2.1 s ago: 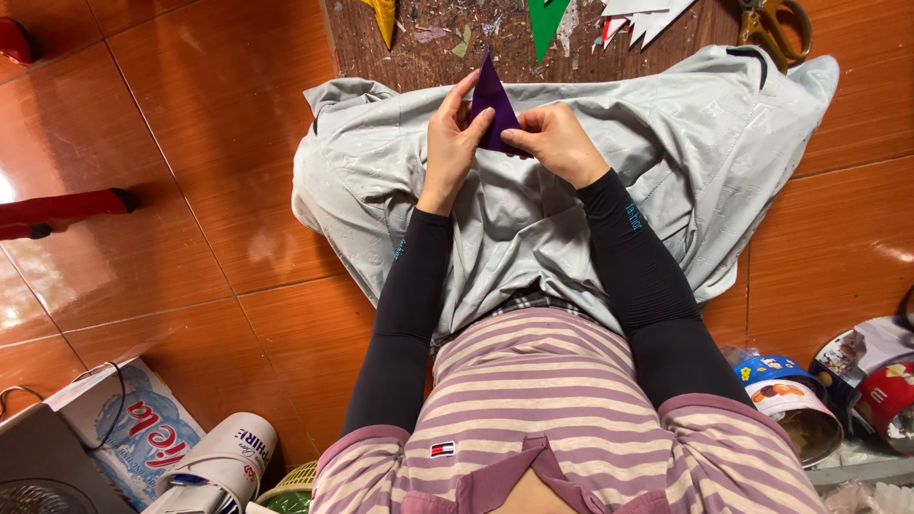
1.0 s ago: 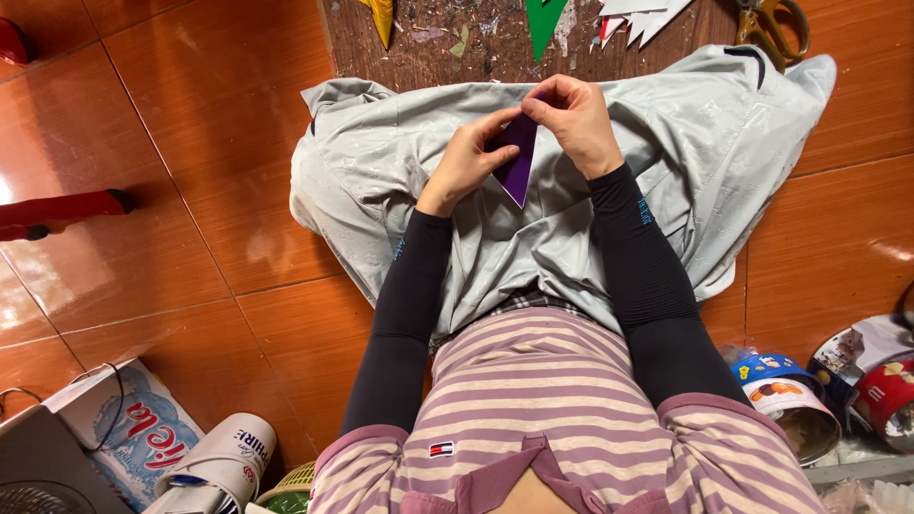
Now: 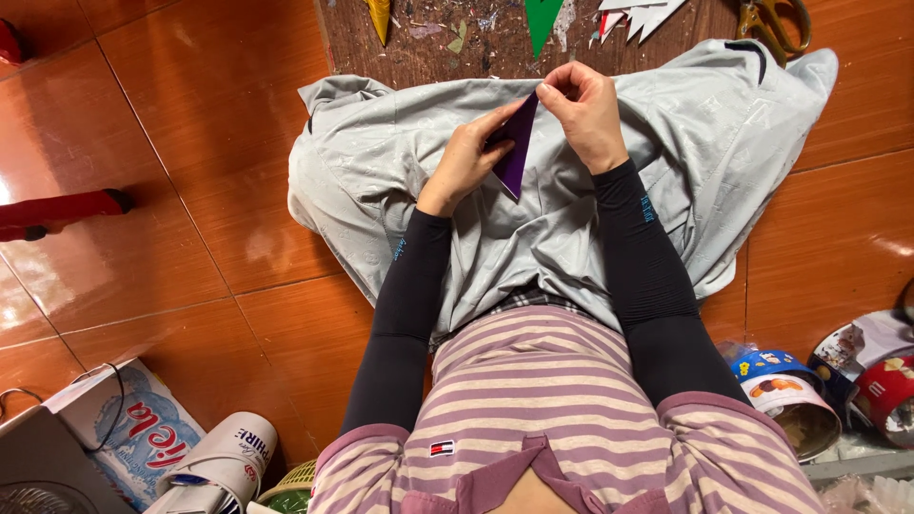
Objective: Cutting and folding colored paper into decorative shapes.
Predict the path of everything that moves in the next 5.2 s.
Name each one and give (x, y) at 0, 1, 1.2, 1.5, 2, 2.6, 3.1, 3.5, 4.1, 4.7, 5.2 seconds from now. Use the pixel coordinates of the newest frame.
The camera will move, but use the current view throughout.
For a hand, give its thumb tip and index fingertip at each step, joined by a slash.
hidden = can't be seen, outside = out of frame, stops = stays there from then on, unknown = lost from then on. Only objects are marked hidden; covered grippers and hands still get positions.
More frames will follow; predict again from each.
purple paper triangle: (514, 146) (516, 161) (515, 161) (512, 162) (513, 167) (518, 167) (527, 123) (525, 127) (526, 132) (492, 94) (486, 107)
left hand: (512, 147)/(522, 99) (518, 125)/(519, 122) (516, 122)/(521, 126) (515, 122)/(519, 126) (521, 124)/(521, 122) (519, 124)/(526, 122) (503, 131)/(512, 86) (488, 128)/(506, 116) (513, 120)/(520, 114) (477, 90)/(481, 76) (465, 89)/(478, 84)
right hand: (539, 87)/(544, 91) (526, 93)/(532, 98) (536, 85)/(534, 91) (524, 101)/(526, 99) (522, 100)/(538, 110) (519, 103)/(524, 107) (567, 61)/(565, 76) (559, 66)/(558, 75) (539, 74)/(546, 78) (510, 131)/(513, 137) (503, 142)/(514, 148)

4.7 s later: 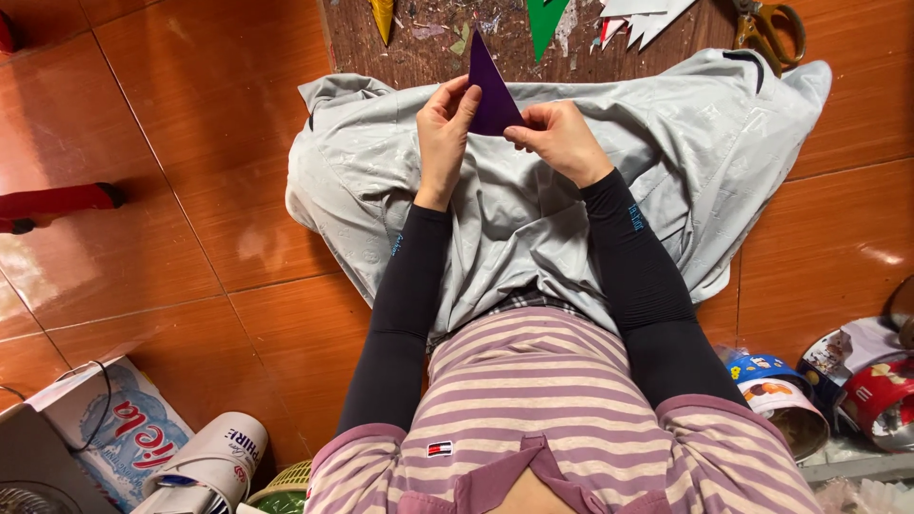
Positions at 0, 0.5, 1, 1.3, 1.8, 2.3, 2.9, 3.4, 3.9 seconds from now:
purple paper triangle: (490, 94) (484, 107) (504, 154) (510, 162) (509, 164) (510, 155) (492, 105) (499, 88) (517, 142)
left hand: (475, 90)/(479, 76) (464, 89)/(476, 84) (496, 115)/(507, 121) (511, 124)/(517, 131) (512, 125)/(518, 129) (508, 120)/(514, 123) (486, 97)/(486, 82) (486, 103)/(486, 86) (505, 118)/(511, 119)
right hand: (507, 131)/(510, 137) (501, 142)/(512, 148) (510, 112)/(509, 102) (516, 103)/(527, 110) (523, 95)/(522, 101) (530, 81)/(515, 92) (506, 128)/(510, 133) (509, 118)/(517, 122) (519, 98)/(526, 102)

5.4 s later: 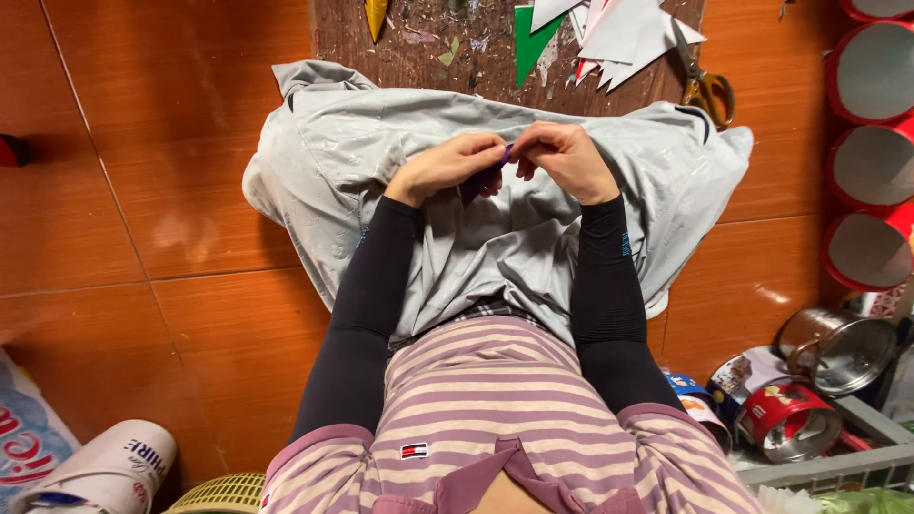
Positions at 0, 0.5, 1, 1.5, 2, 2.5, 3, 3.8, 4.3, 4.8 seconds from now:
purple paper triangle: (483, 177) (494, 156) (496, 155) (498, 157) (497, 159) (495, 169) (526, 151) (514, 64) (445, 14) (445, 14)
left hand: (501, 152)/(509, 161) (506, 149)/(507, 160) (505, 147)/(507, 162) (510, 148)/(508, 164) (507, 146)/(505, 164) (504, 149)/(505, 147) (503, 158)/(498, 160) (482, 118)/(478, 109) (479, 114)/(475, 99) (483, 117)/(483, 107)
right hand: (524, 149)/(516, 151) (513, 123)/(508, 124) (525, 115)/(516, 114) (531, 111)/(521, 117) (528, 110)/(526, 119) (512, 133)/(516, 143) (552, 106)/(555, 124) (511, 99)/(508, 100) outside outside

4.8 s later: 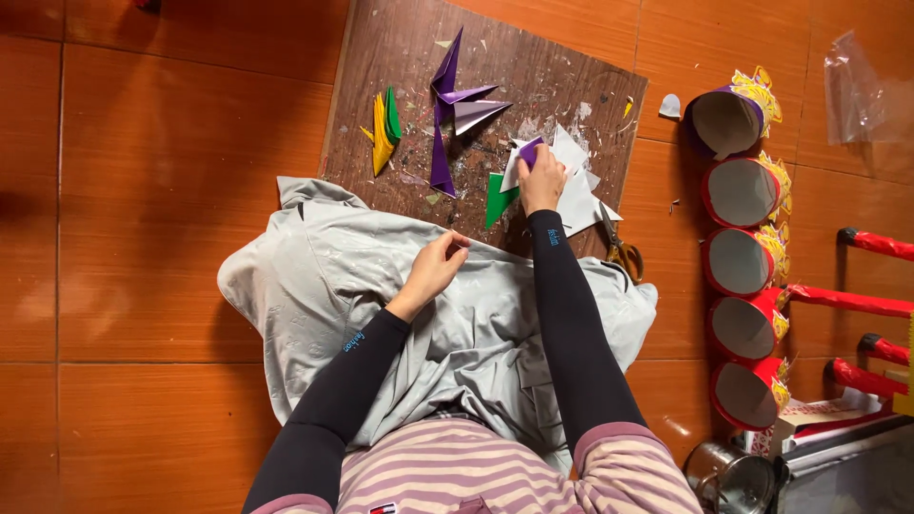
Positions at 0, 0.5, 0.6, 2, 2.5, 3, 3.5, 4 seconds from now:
purple paper triangle: hidden hidden hidden (450, 241) (456, 248) (465, 255) (465, 269) (456, 288)
purple paper triangle: (530, 151) (474, 255) (484, 263) (605, 206) stops
left hand: (465, 250)/(465, 243) (442, 228)/(459, 233) (450, 239)/(459, 236) (436, 234)/(439, 234) (440, 238)/(442, 237) (450, 245)/(453, 244) (469, 266)/(474, 255) (474, 284)/(479, 273)
right hand: (521, 160)/(535, 151) (489, 269)/(481, 256) (485, 286)/(477, 274) (517, 327)/(494, 296) (529, 352)/(526, 361) (486, 265)/(483, 266) (464, 283)/(475, 279) (493, 284)/(497, 265)

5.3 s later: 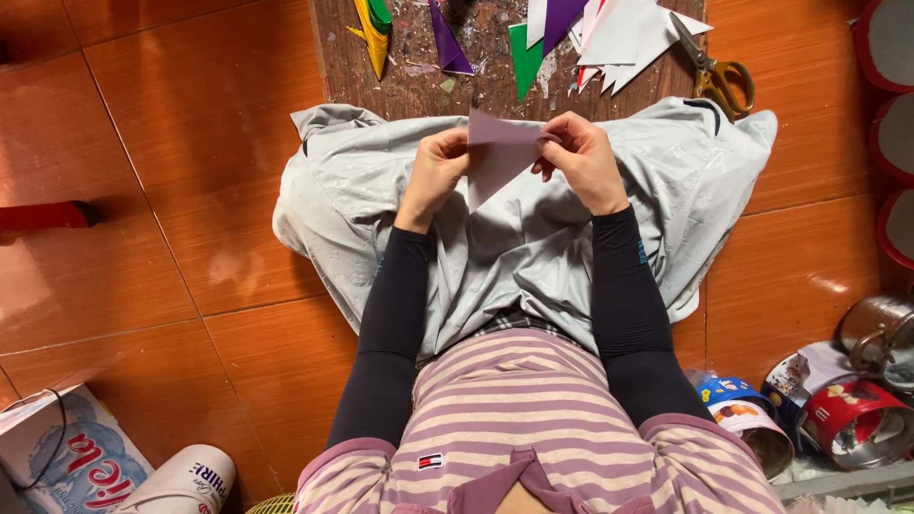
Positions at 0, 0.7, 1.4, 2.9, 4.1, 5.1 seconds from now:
purple paper triangle: (498, 150) (489, 193) (484, 146) (493, 190) (516, 160) (506, 150)
left hand: (477, 153)/(485, 140) (504, 171)/(506, 166) (481, 132)/(482, 130) (500, 154)/(502, 155) (487, 150)/(492, 154) (505, 156)/(526, 135)
right hand: (542, 142)/(541, 137) (537, 166)/(522, 165) (494, 174)/(496, 176) (514, 139)/(515, 142) (549, 118)/(549, 126) (552, 132)/(540, 132)

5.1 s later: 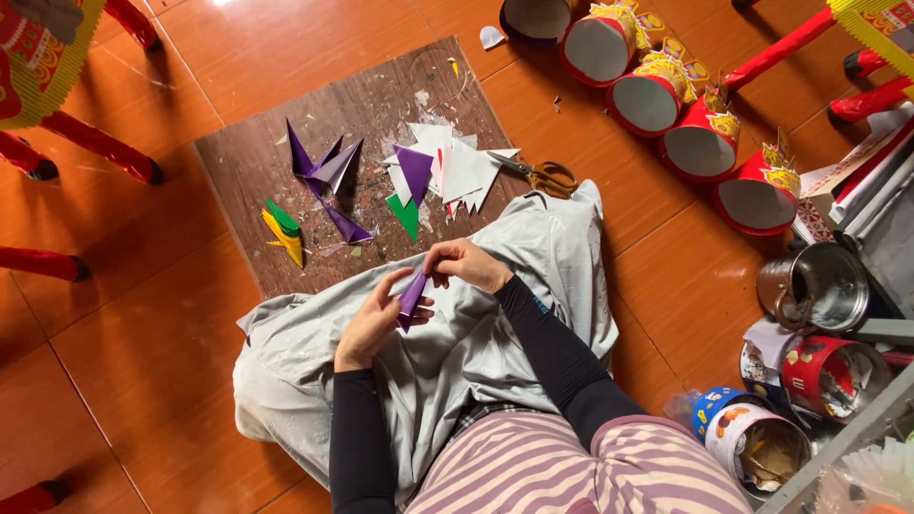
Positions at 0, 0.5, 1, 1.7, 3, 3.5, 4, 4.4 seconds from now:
purple paper triangle: (413, 296) (410, 295) (416, 298) (415, 300) (414, 277) (338, 220) stops
purple paper triangle: (414, 170) (414, 170) (414, 170) (414, 170) (414, 170) (414, 170) (375, 177) (376, 248)
left hand: (402, 297)/(414, 278) (412, 291)/(422, 296) (416, 295)/(427, 305) (418, 299)/(425, 313) (402, 297)/(404, 299) (378, 285)/(380, 280) (384, 284)/(386, 280) (386, 288)/(389, 285)
right hand: (434, 270)/(425, 273) (414, 272)/(407, 268) (422, 266)/(418, 267) (446, 242)/(447, 245) (439, 255)/(429, 253) (404, 208)/(414, 205) (421, 206)/(428, 207) (443, 228)/(441, 226)

